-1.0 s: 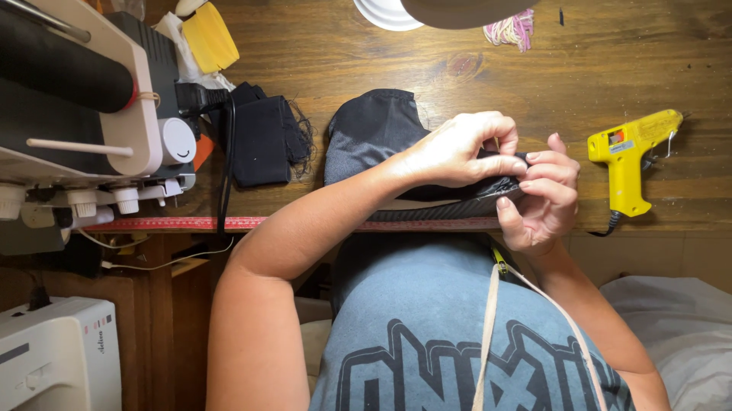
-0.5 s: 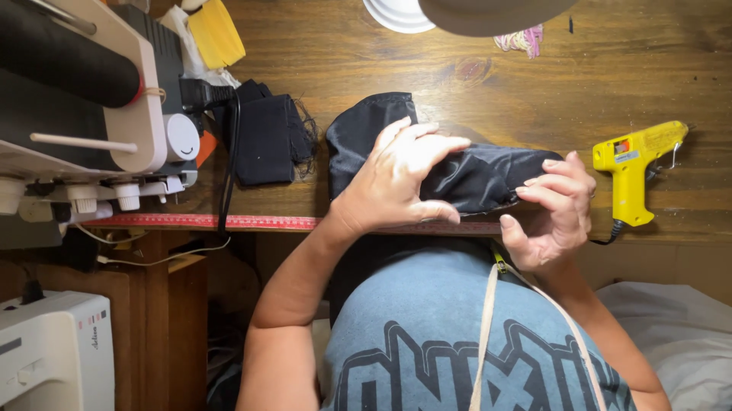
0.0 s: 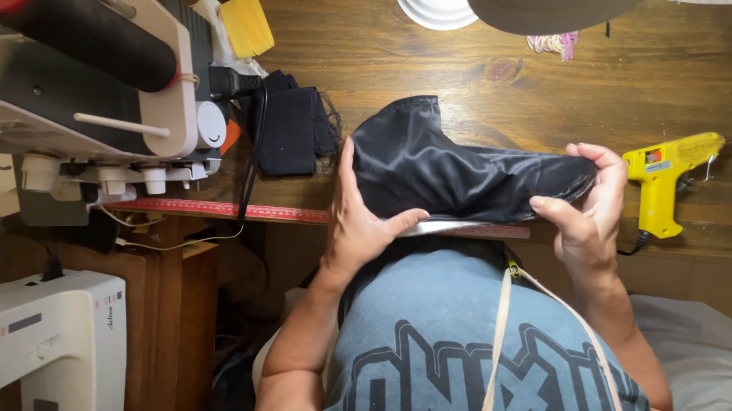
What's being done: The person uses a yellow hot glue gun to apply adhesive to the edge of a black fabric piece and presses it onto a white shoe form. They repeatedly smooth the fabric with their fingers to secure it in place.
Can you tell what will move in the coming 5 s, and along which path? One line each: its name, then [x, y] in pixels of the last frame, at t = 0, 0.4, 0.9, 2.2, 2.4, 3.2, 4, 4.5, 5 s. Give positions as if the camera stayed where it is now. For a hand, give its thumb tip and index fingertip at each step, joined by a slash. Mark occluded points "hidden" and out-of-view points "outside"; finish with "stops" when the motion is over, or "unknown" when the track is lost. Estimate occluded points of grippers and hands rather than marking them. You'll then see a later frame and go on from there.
shoe covered in black fabric: [460, 177] [472, 157] [473, 150] [481, 183] [486, 181] [448, 145] [439, 165] stops
left hand: [423, 214]/[345, 142] [440, 193]/[356, 130] [444, 145]/[366, 48] [437, 263]/[434, 226] [438, 215]/[437, 214] [358, 91]/[362, 90] [361, 136]/[335, 94] [368, 114]/[385, 111] [387, 140]/[376, 93]
right hand: [538, 203]/[584, 150] [553, 209]/[606, 139] [528, 190]/[594, 127] [532, 209]/[568, 169] [517, 209]/[569, 161] [513, 112]/[545, 44] [471, 138]/[487, 115] [479, 142]/[486, 116] [485, 150]/[492, 123]

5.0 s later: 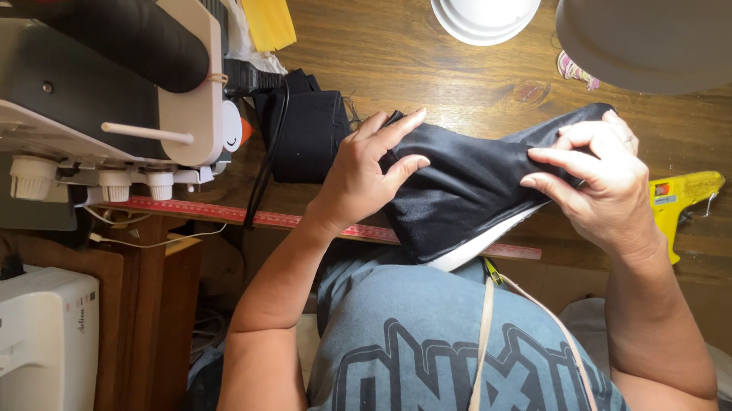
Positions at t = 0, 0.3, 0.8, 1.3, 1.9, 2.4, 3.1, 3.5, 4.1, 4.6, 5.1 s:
shoe covered in black fabric: [480, 185] [481, 183] [483, 180] [481, 184] [501, 183] [497, 185] [495, 182] [495, 182] [507, 168] [499, 168] [497, 168]
left hand: [426, 159]/[422, 110] [427, 175]/[419, 135] [422, 167]/[414, 171] [429, 143]/[414, 141] [517, 165]/[503, 162] [552, 163]/[526, 162] [548, 155]/[526, 158] [549, 149]/[554, 144] [570, 189]/[586, 163] [571, 212]/[583, 169] [559, 259]/[582, 173]
right hand: [522, 176]/[535, 151] [531, 165]/[538, 163] [522, 190]/[532, 176] [522, 159]/[545, 169] [573, 173]/[576, 159] [576, 155]/[583, 160] [584, 160]/[587, 162] [577, 158]/[601, 154] [615, 146]/[616, 138] [598, 156]/[606, 158] [615, 150]/[613, 147]

